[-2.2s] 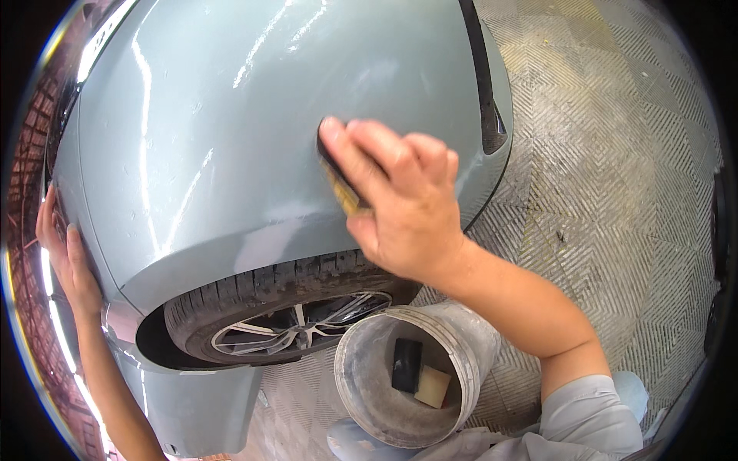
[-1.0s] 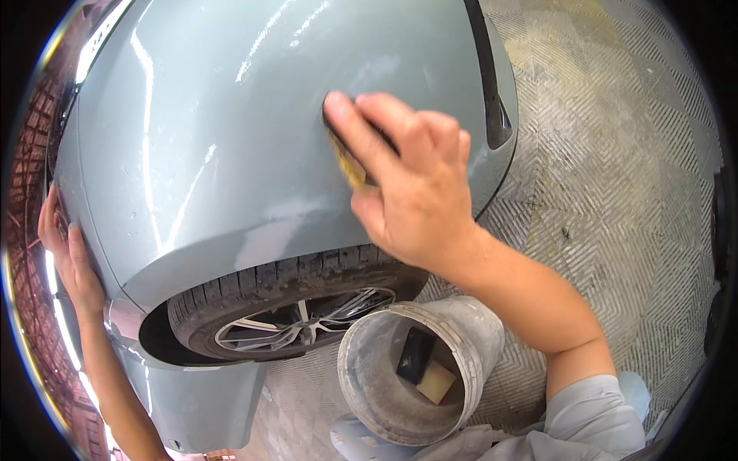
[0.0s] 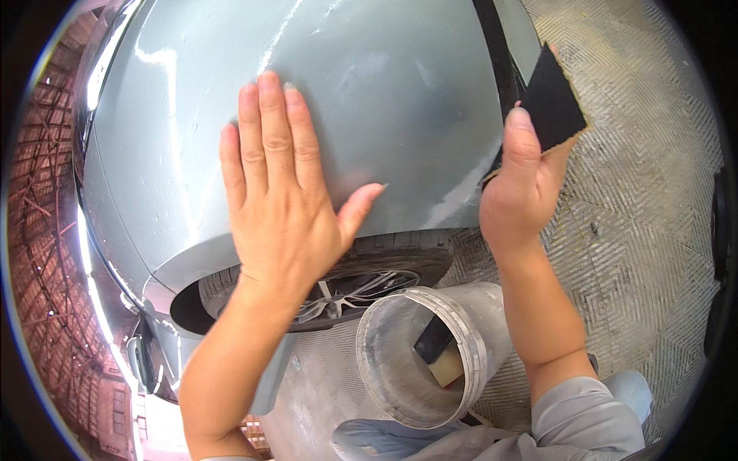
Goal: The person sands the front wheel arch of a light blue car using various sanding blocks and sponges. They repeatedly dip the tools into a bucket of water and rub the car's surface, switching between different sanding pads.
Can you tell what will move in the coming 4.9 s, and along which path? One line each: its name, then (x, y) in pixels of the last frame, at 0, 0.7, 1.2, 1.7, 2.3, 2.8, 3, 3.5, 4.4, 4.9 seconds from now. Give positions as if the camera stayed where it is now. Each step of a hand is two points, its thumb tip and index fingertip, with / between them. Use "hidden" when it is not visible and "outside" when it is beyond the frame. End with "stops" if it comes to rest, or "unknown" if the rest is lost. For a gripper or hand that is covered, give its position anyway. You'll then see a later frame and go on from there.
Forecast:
folded black sandpaper with yellow backing: (552, 101) (519, 112) (480, 115) (358, 155) (335, 175) (334, 192) (332, 198) (332, 203) (326, 177) (324, 184)
left hand: (367, 182)/(284, 90) (407, 225)/(347, 144) (373, 242)/(329, 159) (341, 302)/(296, 248) (371, 348)/(343, 323) (386, 349)/(352, 329) (386, 349)/(354, 329) unknown
right hand: (507, 114)/(542, 70) (492, 130)/(504, 72) (456, 155)/(471, 67) (379, 190)/(332, 120) (367, 201)/(321, 141) (370, 210)/(312, 159) (362, 210)/(308, 164) (365, 220)/(309, 173) (354, 207)/(311, 149) (357, 222)/(312, 166)

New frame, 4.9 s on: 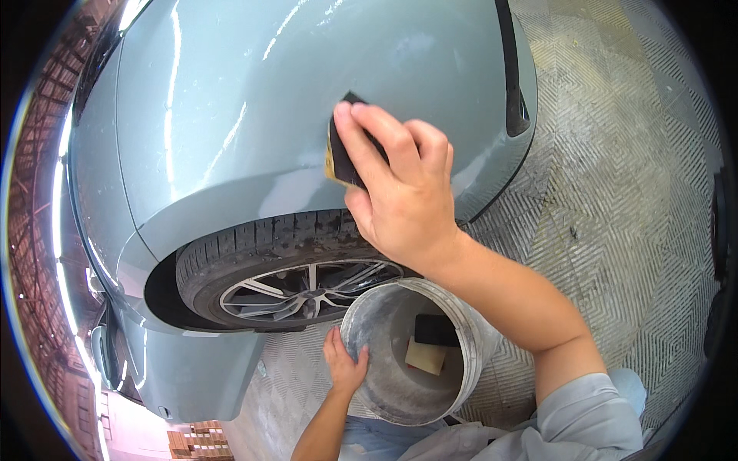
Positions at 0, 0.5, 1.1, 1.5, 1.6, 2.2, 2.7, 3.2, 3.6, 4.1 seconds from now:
folded black sandpaper with yellow backing: (345, 150) (345, 164) (344, 163) (362, 123) (356, 145) (372, 109) (343, 308) hidden hidden hidden
left hand: (366, 349)/(335, 328) (365, 350)/(334, 328) (365, 350)/(334, 328) (364, 350)/(334, 328) (365, 350)/(334, 328) (365, 350)/(334, 329) (365, 350)/(335, 329) (364, 342)/(340, 317) (404, 349)/(402, 333) (404, 339)/(406, 329)
right hand: (368, 195)/(341, 126) (366, 194)/(337, 127) (367, 200)/(336, 133) (370, 173)/(351, 100) (375, 167)/(346, 95) (371, 167)/(362, 91) (374, 322)/(334, 291) (422, 325)/(422, 317) (427, 309)/(417, 292) (466, 309)/(471, 299)

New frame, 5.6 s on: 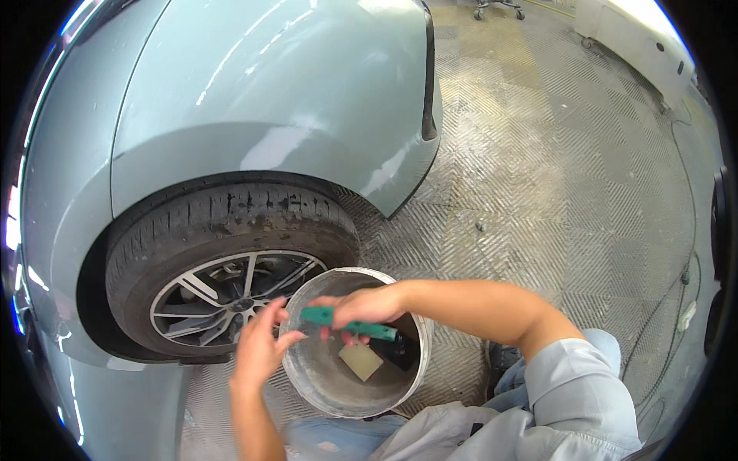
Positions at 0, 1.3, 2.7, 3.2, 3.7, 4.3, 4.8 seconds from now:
green plastic sanding block: (346, 323) (332, 113) (346, 130) (336, 127) (324, 126) (408, 78) (437, 80)
right hand: (337, 326)/(313, 316) (331, 157)/(313, 94) (356, 134)/(341, 77) (358, 136)/(342, 78) (345, 145)/(326, 86) (402, 105)/(415, 54) (434, 90)/(441, 57)

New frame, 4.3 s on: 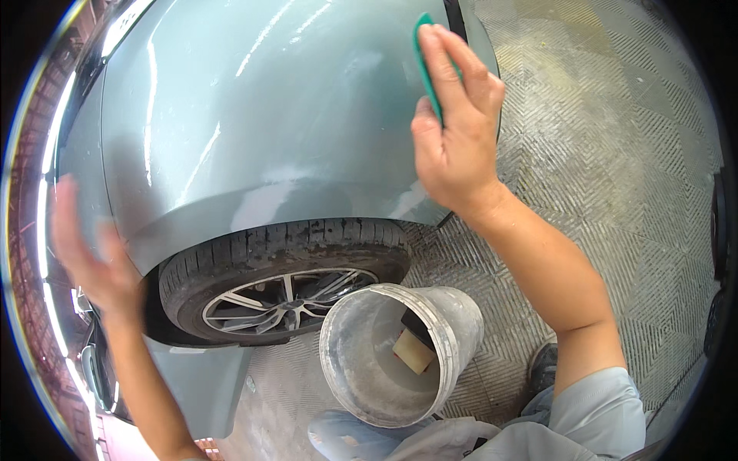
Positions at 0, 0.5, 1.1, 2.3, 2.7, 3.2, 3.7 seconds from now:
white plastic bucket: (394, 354) (394, 354) (394, 354) (394, 354) (394, 354) (411, 339) (406, 348)
green plastic sanding block: (429, 71) (478, 63) (511, 51) (363, 263) (376, 328) (395, 337) (335, 356)
left hand: (107, 217)/(75, 183) (369, 199)/(307, 121) (377, 203)/(336, 127) (416, 355)/(416, 350) (403, 355)/(403, 345) (370, 343)/(357, 318) (362, 355)/(358, 321)
right hand: (423, 112)/(423, 41) (469, 83)/(473, 33) (500, 70)/(510, 30) (401, 276)/(335, 252) (374, 343)/(348, 329) (413, 315)/(404, 299) (454, 317)/(473, 310)

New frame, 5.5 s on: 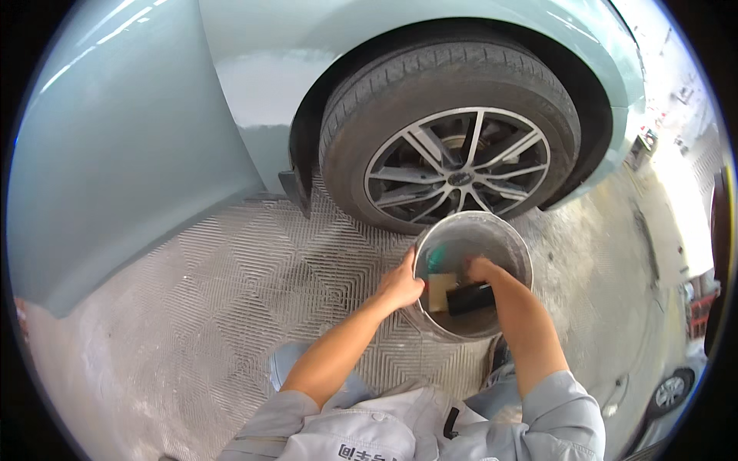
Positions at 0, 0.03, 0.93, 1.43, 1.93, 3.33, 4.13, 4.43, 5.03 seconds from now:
folded black sandpaper with yellow backing: hidden hidden (324, 273) (314, 261) (317, 257) (295, 258) (298, 257) (299, 254) (299, 263)
white plastic bucket: (472, 277) (468, 277) (327, 288) (321, 289) stops
left hand: (418, 282)/(407, 248) (415, 282)/(405, 247) (263, 287)/(256, 255) (289, 281)/(291, 265) (297, 277)/(300, 268) (280, 271)/(281, 254) (285, 268)/(283, 252) (285, 268)/(284, 251) (302, 270)/(289, 246)
right hand: (459, 280)/(462, 274) (460, 281)/(460, 273) (352, 266)/(343, 263) (339, 264)/(326, 247) (329, 280)/(334, 275) (349, 288)/(335, 274) (345, 318)/(341, 315) (363, 324)/(357, 323) (339, 259)/(327, 252)

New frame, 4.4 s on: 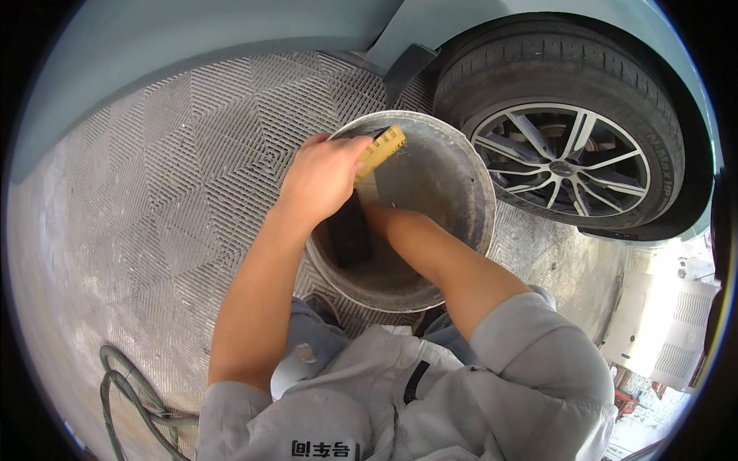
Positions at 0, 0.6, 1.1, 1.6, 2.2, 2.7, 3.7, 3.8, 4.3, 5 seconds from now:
folded black sandpaper with yellow backing: (379, 151) (382, 165) (392, 178) (403, 191) hidden hidden hidden hidden hidden hidden
black and olive sanding block: (349, 234) (349, 234) (349, 234) (349, 234) (385, 230) (458, 152) (431, 176) (428, 177) (425, 186) (408, 173)
wet black sandpaper sheet: hidden (431, 191) (395, 175) (397, 143) (368, 155) (356, 127) (398, 169) (394, 172) (394, 179) (383, 180)
left hand: (358, 162)/(366, 140) (390, 179)/(384, 140) (383, 165)/(363, 133) (364, 134)/(358, 162) (345, 144)/(342, 151) (328, 120)/(339, 123) (381, 157)/(392, 144) (378, 160)/(389, 147) (378, 168)/(388, 156) (380, 160)/(377, 158)
right hand: (375, 245)/(366, 240) (427, 181)/(413, 165) (407, 156)/(401, 132) (412, 158)/(413, 143) (353, 234)/(364, 207) (465, 130)/(440, 123) (446, 174)/(428, 143) (443, 176)/(425, 144) (439, 178)/(422, 145) (389, 209)/(388, 140)

